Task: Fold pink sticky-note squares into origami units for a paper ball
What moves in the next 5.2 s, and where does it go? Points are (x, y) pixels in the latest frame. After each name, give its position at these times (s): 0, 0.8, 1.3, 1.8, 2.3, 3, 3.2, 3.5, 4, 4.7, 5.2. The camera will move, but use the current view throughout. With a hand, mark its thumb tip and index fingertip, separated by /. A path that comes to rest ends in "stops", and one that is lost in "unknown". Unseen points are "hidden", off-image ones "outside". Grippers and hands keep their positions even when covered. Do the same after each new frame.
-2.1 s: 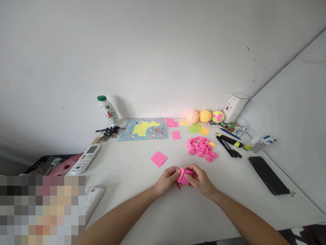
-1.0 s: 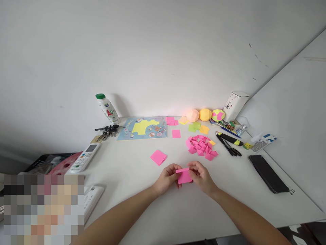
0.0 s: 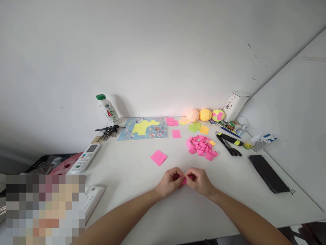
pink sticky-note square: (184, 180) (188, 176) (186, 177) (187, 176) (185, 174) (183, 168) stops
left hand: (186, 177)/(182, 180) (181, 171)/(178, 174) (179, 175)/(184, 172) (182, 173)/(184, 173) (180, 168)/(179, 170) (180, 167)/(182, 171) (179, 166)/(181, 170) (179, 166)/(181, 171) (184, 173)/(185, 173) stops
right hand: (187, 178)/(188, 182) (190, 171)/(193, 175) (188, 171)/(189, 175) (189, 169)/(189, 174) (192, 171)/(194, 174) (191, 172)/(185, 162) (189, 178)/(183, 170) (186, 177)/(183, 176) (187, 172)/(186, 173) (187, 172)/(189, 175) (187, 171)/(189, 174)

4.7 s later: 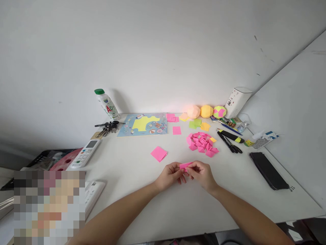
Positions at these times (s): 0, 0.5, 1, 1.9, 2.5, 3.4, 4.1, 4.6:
pink sticky-note square: (185, 166) (185, 166) (185, 165) (184, 168) (184, 172) (191, 164) (184, 167) (184, 170)
left hand: (185, 169)/(186, 170) (185, 169)/(186, 171) (183, 167)/(184, 168) (185, 174)/(184, 176) (185, 179)/(182, 178) (183, 170)/(180, 173) (182, 164)/(181, 171) (185, 171)/(182, 182)
right hand: (187, 168)/(189, 172) (187, 168)/(190, 171) (187, 166)/(186, 170) (186, 169)/(186, 173) (188, 177)/(188, 178) (192, 164)/(194, 173) (191, 169)/(187, 163) (187, 171)/(187, 170)

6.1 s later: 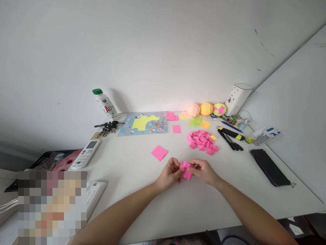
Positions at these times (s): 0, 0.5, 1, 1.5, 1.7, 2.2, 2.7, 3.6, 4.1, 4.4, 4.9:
left hand: (184, 168)/(179, 167) (185, 173)/(187, 163) (186, 174)/(190, 170) (186, 173)/(190, 176) (186, 173)/(190, 176) (186, 173)/(187, 167) (186, 171)/(185, 162) (184, 170)/(185, 169) (185, 169)/(184, 170) stops
right hand: (188, 168)/(185, 167) (188, 169)/(189, 170) (188, 169)/(190, 167) (188, 169)/(189, 170) (188, 169)/(189, 170) (190, 165)/(191, 171) (188, 168)/(186, 169) (188, 169)/(185, 171) (188, 170)/(185, 173) (188, 170)/(186, 174) (189, 169)/(188, 174)

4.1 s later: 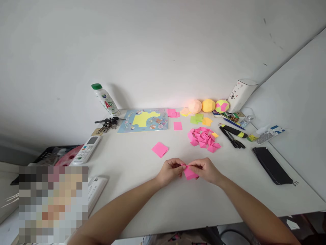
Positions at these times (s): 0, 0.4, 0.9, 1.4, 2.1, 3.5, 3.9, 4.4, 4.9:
left hand: (186, 166)/(185, 168) (186, 166)/(184, 168) (182, 161)/(183, 169) (186, 167)/(185, 169) (182, 163)/(179, 166) (183, 163)/(180, 166) (189, 171)/(185, 174) (186, 168)/(181, 171) (181, 165)/(177, 168)
right hand: (189, 167)/(186, 171) (190, 167)/(187, 171) (190, 167)/(189, 171) (189, 168)/(186, 171) (190, 164)/(189, 169) (196, 162)/(200, 166) (190, 170)/(190, 174) (195, 161)/(196, 164) (191, 164)/(195, 169)

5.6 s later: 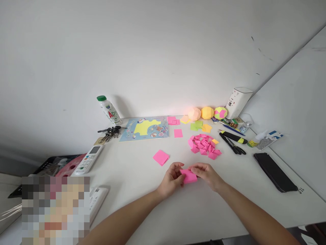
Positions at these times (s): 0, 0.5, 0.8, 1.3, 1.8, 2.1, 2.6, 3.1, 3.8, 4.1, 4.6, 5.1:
left hand: (186, 173)/(183, 166) (186, 175)/(182, 170) (185, 174)/(187, 168) (186, 176)/(186, 165) (188, 179)/(191, 170) (187, 178)/(190, 177) (187, 178)/(188, 182) (187, 178)/(187, 182) (187, 178)/(187, 183) (187, 176)/(184, 183) (187, 176)/(185, 182) (186, 174)/(186, 176)
right hand: (192, 168)/(188, 170) (191, 171)/(189, 169) (191, 172)/(189, 169) (190, 175)/(187, 170) (191, 174)/(187, 169) (191, 175)/(188, 170) (191, 175)/(190, 174) (190, 174)/(191, 174) (190, 174)/(193, 176) (192, 172)/(193, 176) (192, 172)/(188, 170) (190, 174)/(186, 173)

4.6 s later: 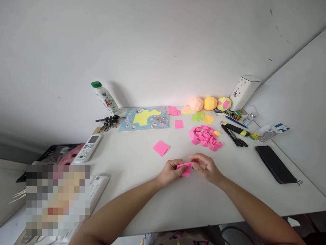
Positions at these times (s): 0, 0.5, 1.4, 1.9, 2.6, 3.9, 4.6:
left hand: (187, 167)/(185, 173) (186, 165)/(187, 167) (183, 162)/(187, 168) (185, 163)/(185, 168) (186, 166)/(186, 172) (185, 164)/(183, 168) (182, 160)/(180, 166)
right hand: (193, 164)/(189, 161) (191, 165)/(186, 164) (191, 165)/(186, 164) (190, 166)/(186, 167) (188, 169)/(184, 164) (189, 168)/(189, 169) (194, 162)/(196, 166)

